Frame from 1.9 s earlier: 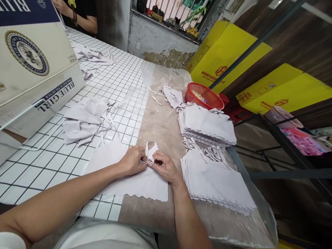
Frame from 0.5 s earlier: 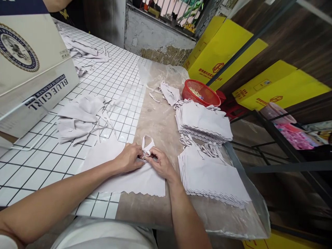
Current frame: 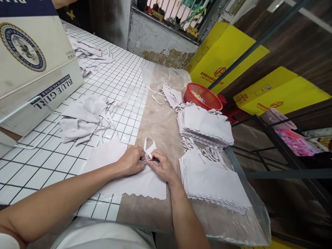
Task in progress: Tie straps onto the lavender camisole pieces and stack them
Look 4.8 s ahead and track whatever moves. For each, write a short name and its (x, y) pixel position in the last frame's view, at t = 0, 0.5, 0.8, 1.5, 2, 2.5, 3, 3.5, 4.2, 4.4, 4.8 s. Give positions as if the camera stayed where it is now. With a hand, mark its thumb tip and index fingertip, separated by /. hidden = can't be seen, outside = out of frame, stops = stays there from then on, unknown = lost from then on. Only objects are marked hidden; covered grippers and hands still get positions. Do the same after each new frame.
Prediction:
lavender camisole piece: (130, 181) (130, 181) (130, 181) (130, 180) (131, 180) (128, 181) (124, 168) (121, 170) (120, 168) (120, 168) (118, 170)
left hand: (143, 164)/(142, 164) (143, 163)/(142, 164) (143, 163)/(142, 164) (146, 164)/(145, 165) (148, 165)/(145, 165) (149, 162)/(151, 152) (113, 133)/(111, 136) (112, 136)/(108, 138) (116, 136)/(114, 133) (114, 135)/(117, 136) (112, 135)/(116, 136)
right hand: (147, 159)/(149, 162) (147, 159)/(149, 163) (148, 160)/(150, 164) (152, 162)/(151, 165) (155, 140)/(152, 143) (153, 138)/(155, 137) (130, 132)/(132, 136) (110, 153)/(111, 153) (121, 137)/(122, 137) (120, 139)/(119, 136) (128, 163)/(130, 172)

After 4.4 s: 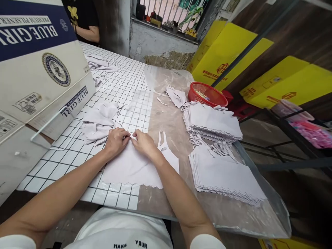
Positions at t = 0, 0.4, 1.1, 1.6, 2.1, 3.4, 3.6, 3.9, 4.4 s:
left hand: (127, 137)/(130, 137) (126, 137)/(129, 138) (127, 138)/(126, 139) (133, 150)/(130, 148) (140, 128)/(138, 132) (132, 154)/(129, 155) stops
right hand: (134, 140)/(132, 137) (145, 158)/(147, 167) (145, 142)/(142, 143) (142, 143)/(142, 141) (139, 127)/(140, 129) (133, 146)/(133, 148) (132, 149)/(133, 151) (134, 150)/(134, 153) (136, 149)/(139, 154)

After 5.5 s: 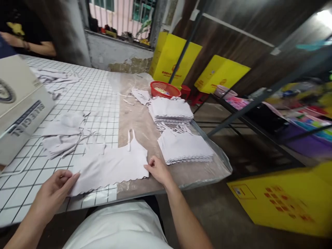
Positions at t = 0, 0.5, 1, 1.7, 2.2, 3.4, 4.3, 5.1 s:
lavender camisole piece: (112, 166) (137, 169) (192, 99) (198, 112) (195, 140) (184, 145) stops
lavender camisole piece: hidden hidden hidden hidden hidden (66, 127) (126, 148) (124, 149)
right hand: (145, 165)/(150, 166) (163, 149)/(162, 141) (215, 90)/(223, 88) (217, 112)/(221, 111) (210, 144)/(212, 143) (155, 146)/(154, 148) (128, 139)/(131, 134) (128, 139)/(132, 141)

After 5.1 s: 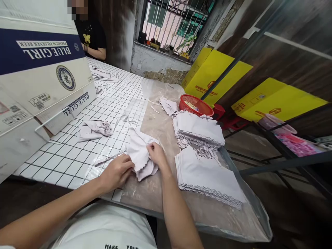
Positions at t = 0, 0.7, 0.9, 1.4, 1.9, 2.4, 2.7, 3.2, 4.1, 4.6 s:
lavender camisole piece: (141, 154) (143, 154) (144, 155) (144, 157) (145, 143) (143, 140) (156, 138) (161, 140) (130, 146) (124, 131)
left hand: (131, 166)/(135, 169) (131, 156)/(130, 149) (130, 149)/(131, 146) (136, 151)/(135, 151) (125, 135)/(121, 137) (138, 127)/(134, 128) (162, 135)/(167, 135) (134, 131)/(128, 131) (128, 129)/(121, 131) (74, 65)/(68, 77)
right hand: (147, 145)/(150, 148) (166, 150)/(166, 152) (169, 150)/(167, 146) (160, 141)/(158, 146) (174, 140)/(174, 140) (163, 142)/(161, 146) (164, 138)/(163, 134) (196, 136)/(196, 139) (148, 154)/(146, 153) (175, 153)/(177, 156)

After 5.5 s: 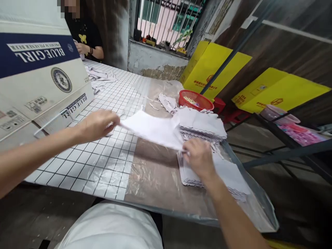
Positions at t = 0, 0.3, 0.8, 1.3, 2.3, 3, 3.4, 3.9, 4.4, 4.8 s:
lavender camisole piece: (153, 129) (139, 166) (144, 168) (142, 175) (135, 174) stops
left hand: (117, 123)/(119, 126) (98, 168)/(105, 173) (118, 172)/(124, 176) (166, 162)/(168, 155) (160, 157)/(166, 152) (162, 160)/(167, 149) (162, 160)/(167, 147) (161, 160)/(168, 148) (162, 161)/(169, 148) (159, 157)/(168, 148)
right hand: (185, 149)/(182, 150) (177, 186)/(175, 190) (172, 161)/(170, 163) (156, 134)/(156, 135) (162, 150)/(167, 156) (156, 169)/(164, 173) (160, 162)/(162, 163) (160, 160)/(164, 163) (161, 164)/(166, 165) (169, 167)/(166, 168)

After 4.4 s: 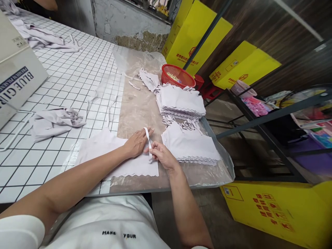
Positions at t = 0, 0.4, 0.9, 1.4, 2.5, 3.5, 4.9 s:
left hand: (147, 144)/(153, 131) (144, 141)/(153, 130) (144, 141)/(153, 130) (144, 141)/(154, 130) (145, 141)/(154, 134) (135, 148)/(134, 149) (136, 148)/(135, 150)
right hand: (146, 150)/(151, 149) (154, 151)/(152, 152) (153, 149)/(151, 150) (158, 151)/(154, 158) (156, 156)/(154, 158) (137, 142)/(136, 143) (139, 145)/(142, 149)

